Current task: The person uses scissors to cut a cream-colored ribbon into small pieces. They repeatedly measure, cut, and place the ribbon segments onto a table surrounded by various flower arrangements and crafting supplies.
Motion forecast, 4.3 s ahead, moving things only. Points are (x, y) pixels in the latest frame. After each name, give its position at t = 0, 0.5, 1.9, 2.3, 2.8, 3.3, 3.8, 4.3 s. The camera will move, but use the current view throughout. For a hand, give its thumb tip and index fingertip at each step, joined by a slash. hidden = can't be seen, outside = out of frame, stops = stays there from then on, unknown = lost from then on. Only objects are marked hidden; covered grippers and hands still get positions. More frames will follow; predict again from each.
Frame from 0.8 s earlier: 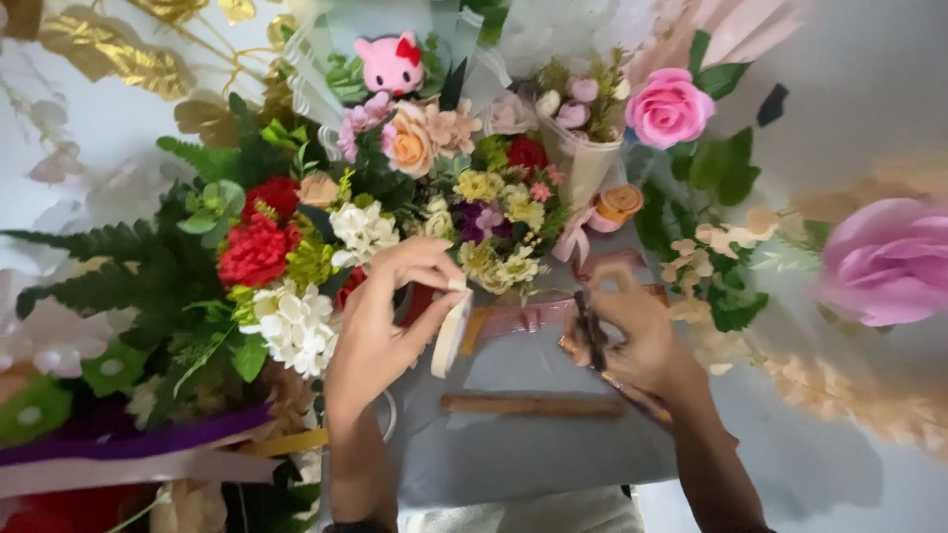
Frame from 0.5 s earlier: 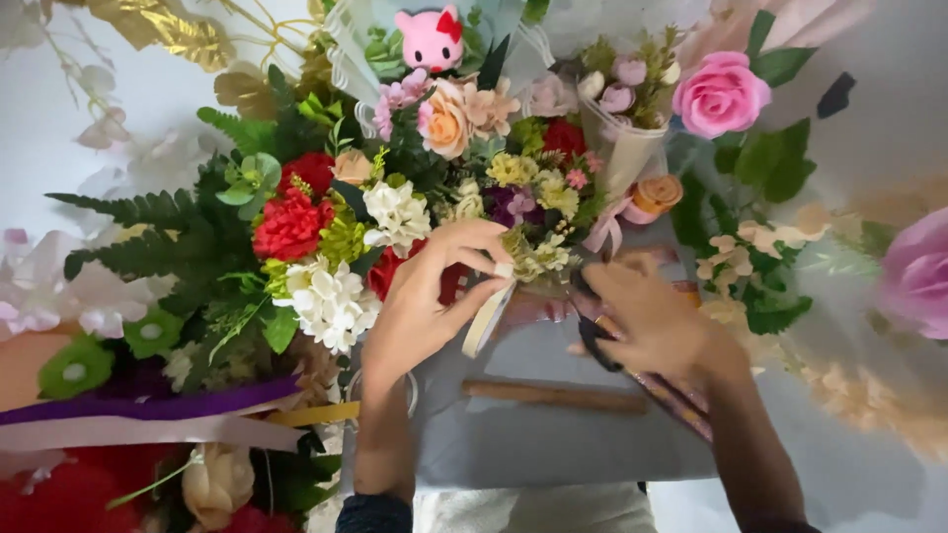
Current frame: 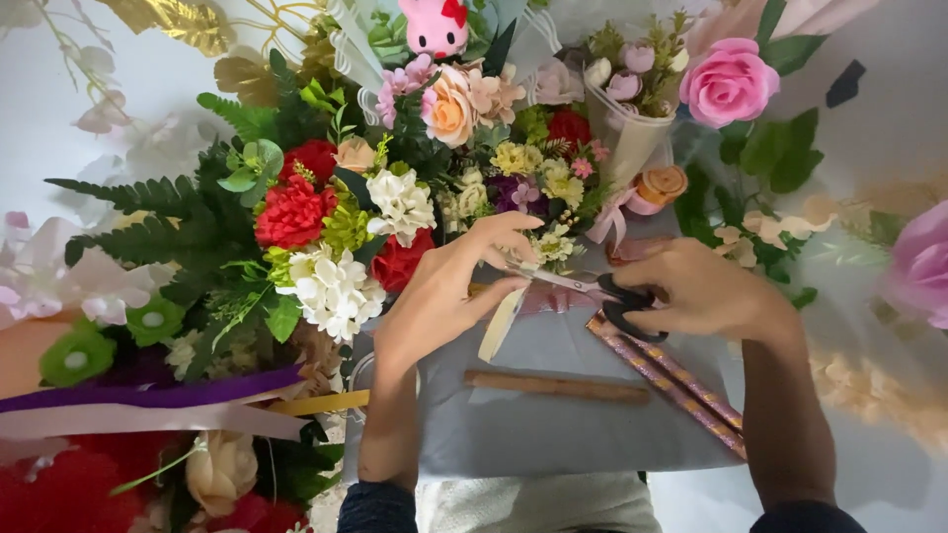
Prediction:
cream tape roll: (501, 324) (493, 307) (409, 445) (386, 393) (380, 390) (389, 384) stops
black-handled scissors: (595, 292) (605, 305) (438, 481) (385, 420) (390, 406) (381, 397) (390, 394) (390, 394)
left hand: (525, 282)/(531, 222) (507, 270)/(513, 213) (351, 422)/(294, 383) (316, 482)/(290, 462) (332, 463)/(309, 442) (346, 449)/(327, 427) (371, 434)/(348, 409) (399, 420)/(353, 390)
right hand: (617, 313)/(655, 306) (587, 337)/(607, 281) (423, 492)/(438, 484) (419, 410)/(391, 404) (419, 380)/(402, 368) (413, 407)/(408, 385) (391, 406)/(394, 401) (454, 329)/(458, 338)

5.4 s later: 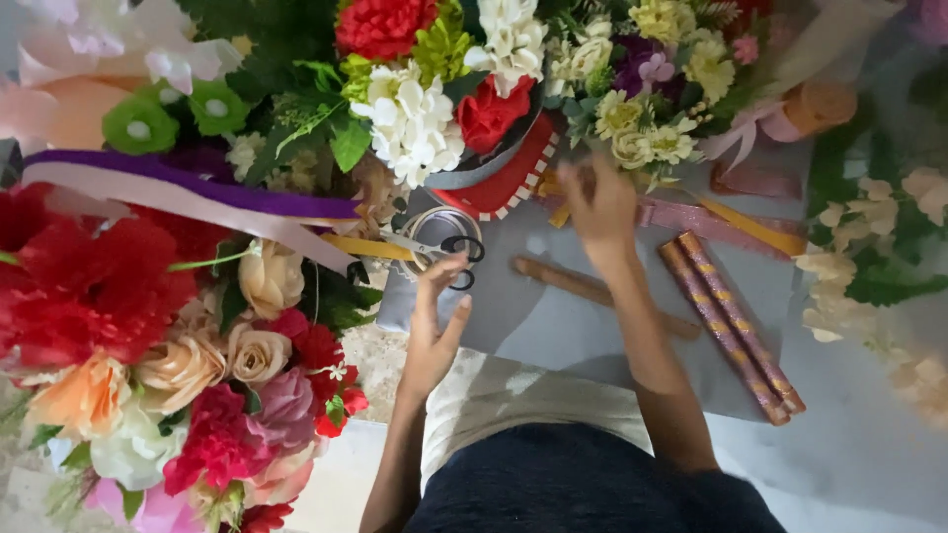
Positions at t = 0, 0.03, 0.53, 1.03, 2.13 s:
brown wooden stick: (604, 295) (604, 295) (594, 302) (599, 297) (575, 300)
left hand: (467, 295)/(460, 263) (471, 295)/(468, 264) (525, 283)/(507, 251) (562, 263)/(581, 257) (623, 240)/(622, 249)
right hand: (555, 164)/(568, 183) (556, 191)/(571, 194) (562, 299)/(558, 279) (565, 214)/(568, 207) unknown

